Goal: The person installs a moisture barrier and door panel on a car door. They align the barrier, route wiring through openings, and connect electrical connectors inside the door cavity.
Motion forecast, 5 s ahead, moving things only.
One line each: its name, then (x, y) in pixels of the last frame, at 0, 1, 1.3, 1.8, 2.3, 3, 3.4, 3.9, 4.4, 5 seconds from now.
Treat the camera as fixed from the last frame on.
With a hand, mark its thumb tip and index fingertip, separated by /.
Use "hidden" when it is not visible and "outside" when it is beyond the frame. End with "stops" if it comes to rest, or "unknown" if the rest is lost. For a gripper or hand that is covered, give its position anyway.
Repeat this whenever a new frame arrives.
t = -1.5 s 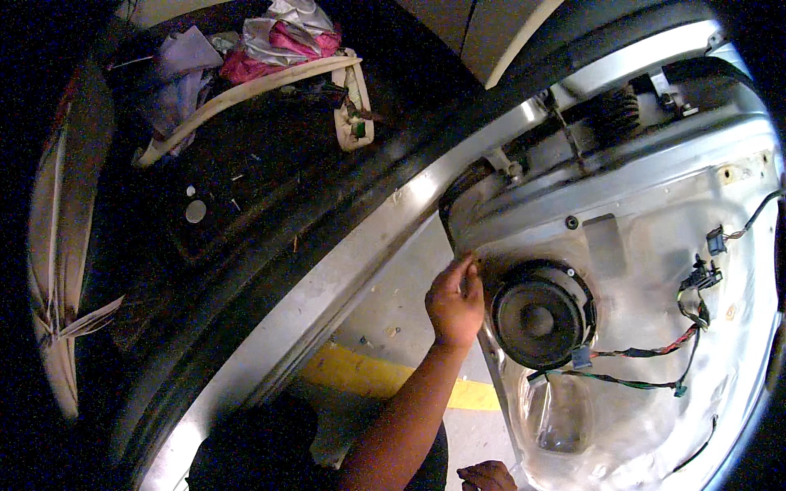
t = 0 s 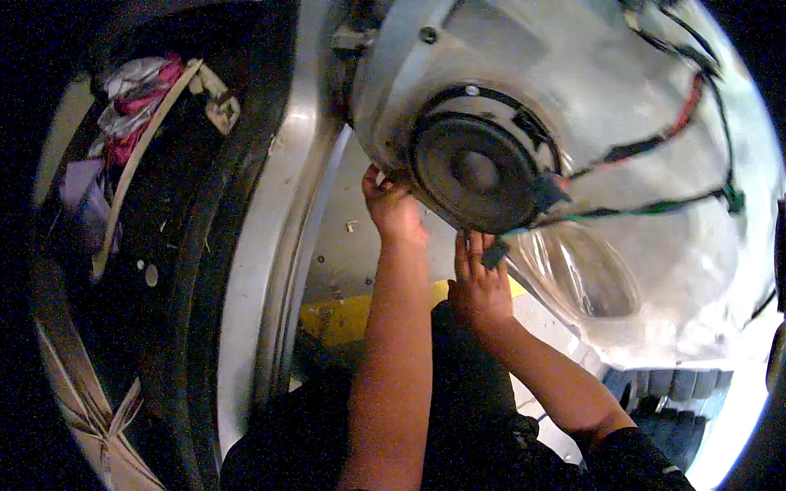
left hand: (410, 168)/(380, 162) (412, 225)/(411, 222) (490, 320)/(511, 275) (483, 322)/(508, 276) (482, 317)/(515, 289) (523, 338)/(558, 321) (525, 332)/(549, 318) (541, 332)/(565, 323) (544, 334)/(572, 329) (574, 340)/(593, 337)
right hand: (453, 279)/(460, 239) (472, 305)/(490, 263) (490, 312)/(513, 281) (505, 326)/(536, 301) (525, 341)/(558, 320) (534, 337)/(559, 316) (545, 340)/(570, 326) (593, 353)/(598, 354) (597, 338)/(590, 347) (591, 336)/(583, 342)

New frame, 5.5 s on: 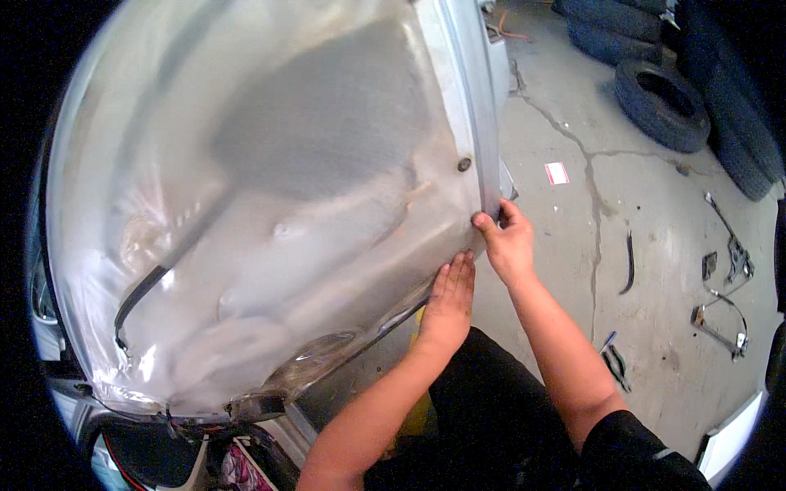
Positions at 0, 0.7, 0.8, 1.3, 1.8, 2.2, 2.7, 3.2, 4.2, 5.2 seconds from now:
left hand: (463, 298)/(468, 264) (504, 312)/(508, 278) (502, 335)/(506, 301) (333, 479)/(301, 467) outside outside outside outside outside (163, 401)/(148, 392)
right hand: (470, 216)/(488, 200) (495, 178)/(504, 169) (497, 173)/(505, 163) (511, 286)/(516, 273) (409, 412)/(397, 397) (429, 422)/(417, 411) (429, 392)/(419, 377) (431, 399)/(426, 384) (183, 420)/(162, 407) (174, 407)/(152, 385)

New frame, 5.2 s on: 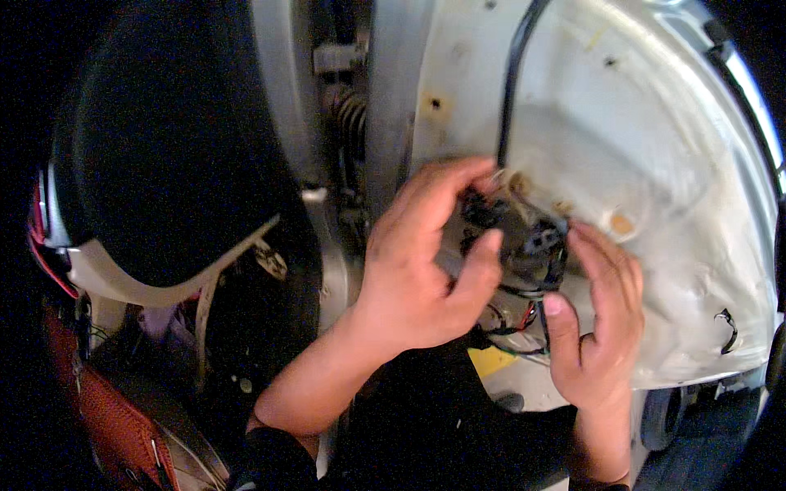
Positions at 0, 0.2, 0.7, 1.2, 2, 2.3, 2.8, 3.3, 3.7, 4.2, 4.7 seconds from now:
black sleeved cable with plug: (481, 206) (482, 191) (435, 178) (447, 150) (447, 150) (447, 150) (447, 150) (447, 150) (447, 150) (447, 150) (454, 203)
black rectangular wire connector: (457, 268) (457, 268) (457, 268) (488, 229) (496, 199) (493, 197) (488, 181) (487, 181) (517, 184) (493, 202) hidden
wiring harness with green clip: (544, 350) (544, 350) (523, 349) (543, 365) (496, 341) (497, 355) (496, 357) (485, 353) (515, 335) (476, 367) (504, 348)
left hand: (486, 230)/(484, 174) (491, 209)/(482, 164) (438, 204)/(426, 154) (489, 255)/(469, 189) (479, 220)/(468, 183) (466, 206)/(469, 186) (471, 196)/(469, 174) (475, 189)/(466, 174) (508, 197)/(495, 182) (461, 217)/(466, 196) (469, 233)/(449, 212)
right hand: (548, 301)/(576, 239) (540, 275)/(571, 211) (527, 216)/(543, 191) (544, 323)/(569, 299) (492, 276)/(526, 215) (492, 258)/(530, 213) (498, 211)/(513, 174) (500, 214)/(509, 183) (531, 213)/(545, 198) (512, 233)/(524, 220) (550, 263)/(574, 252)

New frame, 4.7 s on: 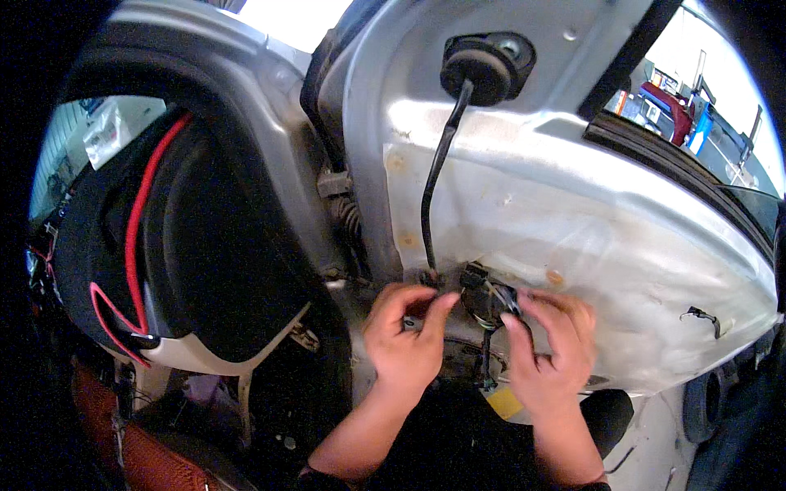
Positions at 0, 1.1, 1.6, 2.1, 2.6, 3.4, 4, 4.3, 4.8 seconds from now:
black sleeved cable with plug: (427, 282) (477, 269) (467, 265) (468, 266) (482, 273) (487, 275) (480, 281) (487, 285) (475, 274)
black rectangular wire connector: hidden (474, 281) (475, 282) (477, 283) (479, 284) (487, 285) (477, 291) (484, 294) (473, 285)
wiring harness with green clip: (488, 382) (490, 358) (490, 354) (497, 379) (498, 383) (497, 385) (502, 385) (517, 386) (496, 382)
left hand: (447, 300)/(429, 287) (450, 269)/(466, 261) (443, 295)/(480, 267) (454, 298)/(483, 268) (491, 344)/(494, 313) (496, 302)/(468, 279) (498, 295)/(467, 270) (500, 293)/(467, 290) (486, 291)/(451, 273)
right hand: (508, 314)/(521, 303) (487, 370)/(482, 355) (493, 374)/(488, 358) (490, 338)/(508, 319) (516, 312)/(515, 291) (518, 300)/(528, 301) (525, 308)/(521, 288) (528, 310)/(526, 289) (492, 378)/(510, 349)

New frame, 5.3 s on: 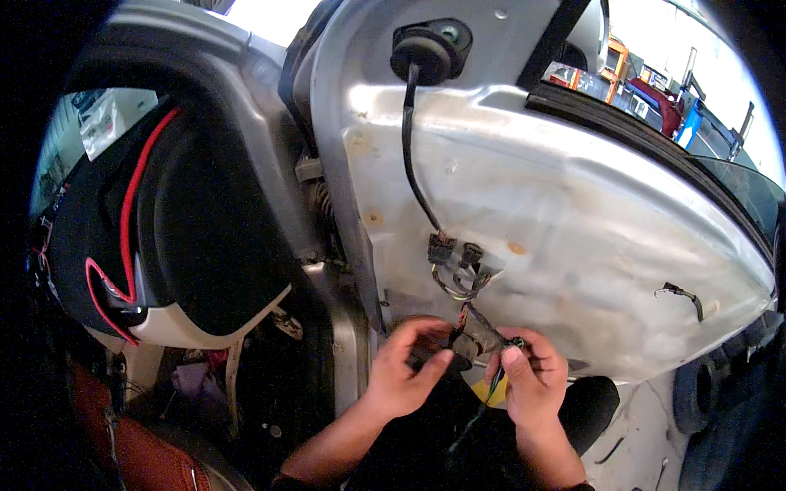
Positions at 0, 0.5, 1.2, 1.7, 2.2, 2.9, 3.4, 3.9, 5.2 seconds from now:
wiring harness with green clip: (513, 345) (519, 294) (522, 336) (528, 315) (525, 323) (519, 252) (506, 246) (501, 242) (492, 333)
left hand: (445, 354)/(440, 325) (451, 354)/(445, 327) (480, 323)/(492, 304) (482, 310)/(490, 295) (483, 317)/(486, 307) (498, 283)/(506, 265) (489, 288)/(493, 261) (494, 293)/(490, 259) (476, 333)/(486, 318)
right hand: (504, 353)/(501, 330) (528, 368)/(528, 314) (522, 311)/(538, 274) (521, 275)/(533, 230) (495, 342)/(533, 304) (521, 266)/(529, 255) (509, 257)/(518, 258) (512, 249)/(516, 255) (471, 343)/(498, 328)

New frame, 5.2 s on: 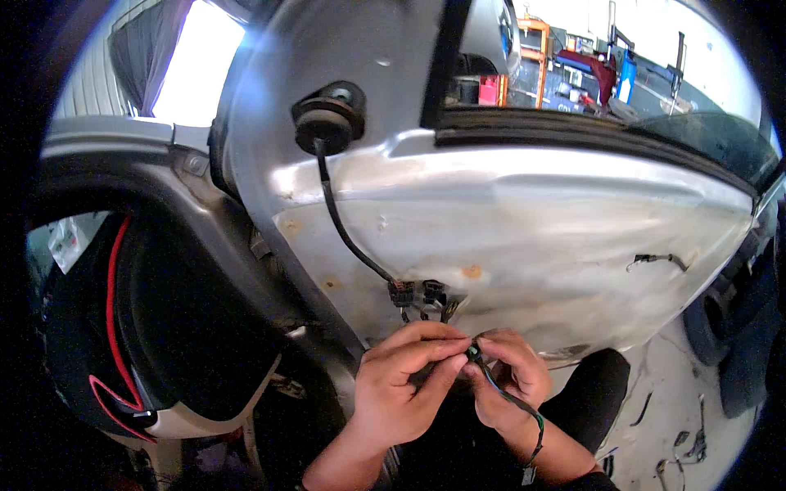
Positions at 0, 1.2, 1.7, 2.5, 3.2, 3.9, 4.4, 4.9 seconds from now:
wiring harness with green clip: (473, 352) (472, 373) (472, 373) (472, 373) (479, 322) (479, 282) (513, 310) (500, 294)
left hand: (457, 356)/(463, 340) (438, 237)/(465, 162) (446, 241)/(482, 174) (422, 240)/(456, 183) (429, 227)/(471, 150) (404, 219)/(449, 157) (429, 208)/(460, 166) (459, 228)/(486, 169)
right hand: (458, 364)/(479, 345) (496, 305)/(508, 285) (484, 263)/(500, 260) (477, 354)/(483, 343) (469, 338)/(488, 312) (473, 292)/(488, 284) (477, 293)/(496, 292) (479, 280)/(485, 281)

